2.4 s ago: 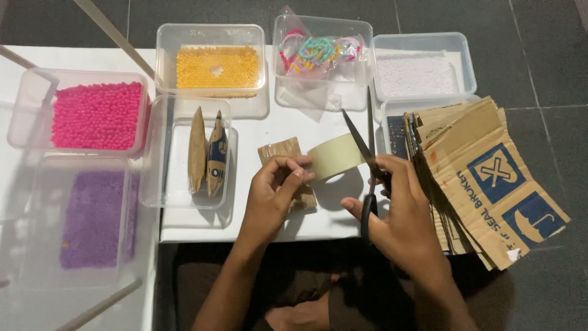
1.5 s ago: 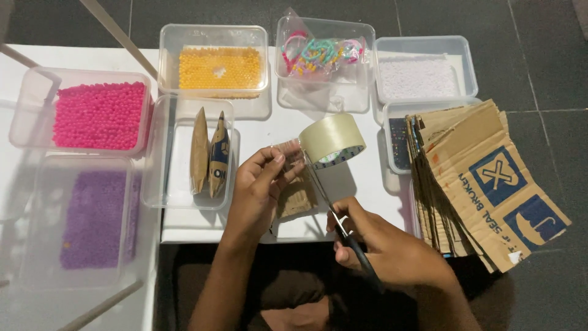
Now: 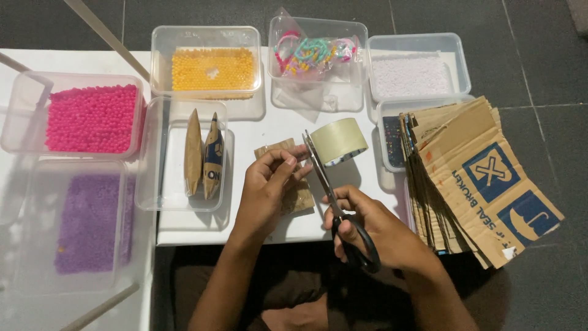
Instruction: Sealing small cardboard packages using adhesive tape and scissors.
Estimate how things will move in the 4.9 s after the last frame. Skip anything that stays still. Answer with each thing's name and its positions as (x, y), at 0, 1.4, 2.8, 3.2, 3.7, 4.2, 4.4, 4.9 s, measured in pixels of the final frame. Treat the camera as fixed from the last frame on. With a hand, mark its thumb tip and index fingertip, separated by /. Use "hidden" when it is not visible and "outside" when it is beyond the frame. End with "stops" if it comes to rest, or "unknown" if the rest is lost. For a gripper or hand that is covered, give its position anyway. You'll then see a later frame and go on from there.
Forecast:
black-handled scissors: (335, 204) (342, 190) (336, 180) stops
small flat cardboard package: (287, 177) (287, 177) (287, 177) (287, 177) (291, 176) (302, 184) (308, 179) (319, 200)
left hand: (291, 162)/(295, 166) (284, 168)/(282, 169) (308, 174)/(302, 174) (299, 177)/(310, 164) (289, 166)/(272, 144) (303, 183)/(277, 145) (310, 191)/(305, 173) (323, 213)/(326, 189)
right hand: (341, 223)/(324, 205) (335, 220)/(354, 194) (307, 204)/(303, 166) (316, 193)/(321, 161) (341, 182)/(349, 175) (346, 191)/(351, 189) (350, 194)/(356, 194) (339, 203)/(347, 205)

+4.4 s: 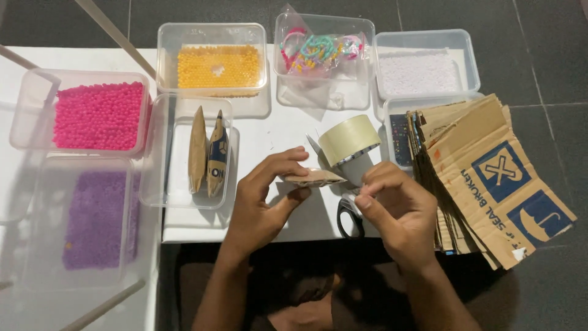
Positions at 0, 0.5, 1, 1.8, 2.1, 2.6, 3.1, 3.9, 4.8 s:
small flat cardboard package: (312, 178) (323, 200) (318, 200) (316, 200) (319, 202) (331, 205) (331, 205) (330, 211) (319, 213)
left hand: (314, 190)/(309, 172) (327, 213)/(330, 188) (332, 220)/(329, 169) (332, 223)/(331, 172) (331, 217)/(340, 204) (329, 215)/(335, 211) (345, 230)/(335, 210) (337, 216)/(325, 212) (330, 226)/(324, 198)
right hand: (355, 194)/(362, 194) (344, 203)/(352, 205) (337, 208)/(346, 206) (333, 209)/(341, 207) (332, 208)/(341, 204) (343, 201)/(345, 209) (343, 199)/(343, 207) (338, 198)/(336, 205) (329, 205)/(333, 191)

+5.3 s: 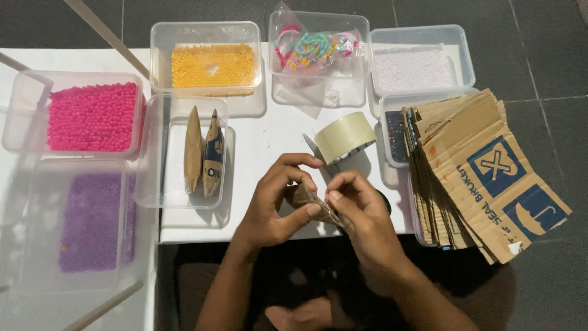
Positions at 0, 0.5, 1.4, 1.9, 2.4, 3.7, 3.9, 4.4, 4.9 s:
small flat cardboard package: (314, 204) (319, 198) (330, 187) (329, 186) (326, 191) (316, 195) (320, 194) (322, 190) (327, 197)
left hand: (319, 212)/(314, 191) (308, 199)/(314, 184) (323, 183)/(328, 181) (315, 188)/(317, 179) (321, 201)/(322, 180) (319, 202)/(320, 188) (312, 200)/(317, 187) (313, 187)/(318, 178) (322, 193)/(322, 178)
right hand: (335, 199)/(327, 193) (323, 203)/(322, 184) (332, 189)/(332, 179) (322, 196)/(326, 170) (321, 196)/(325, 180) (327, 190)/(323, 194) (330, 185)/(324, 195) (339, 181)/(327, 194) (344, 188)/(330, 200)

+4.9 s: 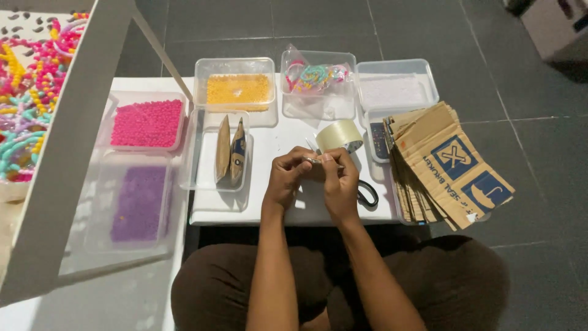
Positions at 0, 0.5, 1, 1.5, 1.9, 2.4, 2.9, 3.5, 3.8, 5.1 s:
right hand: (327, 155)/(317, 165) (326, 157)/(318, 168) (324, 156)/(316, 165) (316, 155)/(313, 155) (309, 167)/(311, 159) (309, 162)/(312, 155) (309, 160)/(309, 153) (317, 157)/(315, 158) (322, 156)/(318, 160) (320, 158)/(315, 164)

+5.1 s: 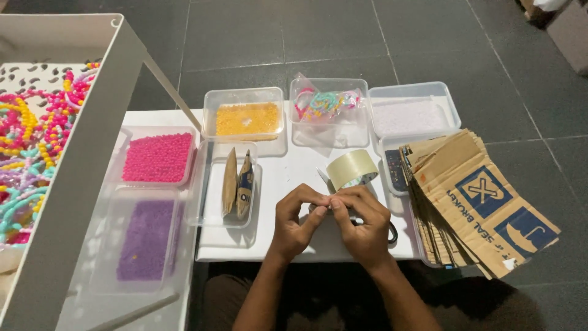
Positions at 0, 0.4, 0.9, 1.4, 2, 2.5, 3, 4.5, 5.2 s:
roll of clear tape: (352, 170) (352, 170) (352, 170) (352, 170) (349, 173) (349, 182) (344, 184) (338, 193) (337, 195)
small flat cardboard package: (329, 207) (328, 207) (325, 205) (326, 206) (308, 214) stops
left hand: (328, 206)/(328, 203) (327, 204)/(327, 202) (326, 210)/(325, 200) (321, 208)/(323, 196) (295, 184)/(292, 174) (320, 204)/(317, 177) (315, 196)/(306, 174) (308, 197)/(293, 180) (305, 199)/(289, 199)
right hand: (334, 198)/(329, 205) (332, 199)/(328, 201) (324, 209)/(325, 199) (320, 214)/(324, 197) (357, 193)/(353, 169) (355, 194)/(357, 173) (349, 201)/(351, 171) (339, 213)/(344, 185) (343, 201)/(360, 163)

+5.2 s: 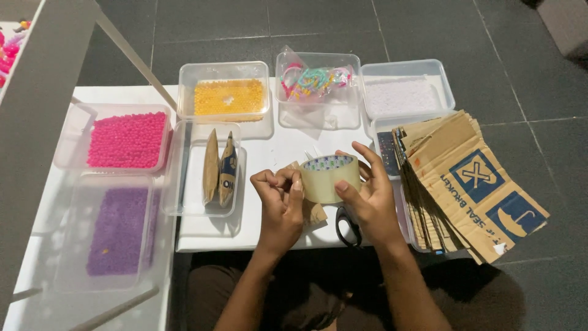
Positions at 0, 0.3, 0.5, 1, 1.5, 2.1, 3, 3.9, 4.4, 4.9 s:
black-handled scissors: (342, 205) (342, 205) (342, 205) (342, 205) (342, 205) (342, 205) (342, 205) (342, 205) (344, 196) (349, 182)
roll of clear tape: (330, 178) (333, 179) (335, 180) (351, 174) (347, 177) (346, 177) (329, 156) (327, 155) (311, 148) (297, 137)
left hand: (296, 183)/(279, 183) (296, 181)/(277, 183) (294, 182)/(273, 183) (288, 178)/(292, 174) (307, 186)/(312, 186) (299, 183)/(302, 189) (284, 174)/(289, 181) (284, 176)/(292, 176) (274, 170)/(280, 173) (256, 167)/(263, 169)
right hand: (338, 186)/(355, 144) (348, 183)/(350, 147) (360, 177)/(348, 149) (372, 177)/(369, 142) (360, 186)/(362, 145) (380, 167)/(352, 148) (354, 182)/(375, 146) (345, 212)/(364, 184) (351, 225)/(349, 188) (346, 219)/(354, 180)

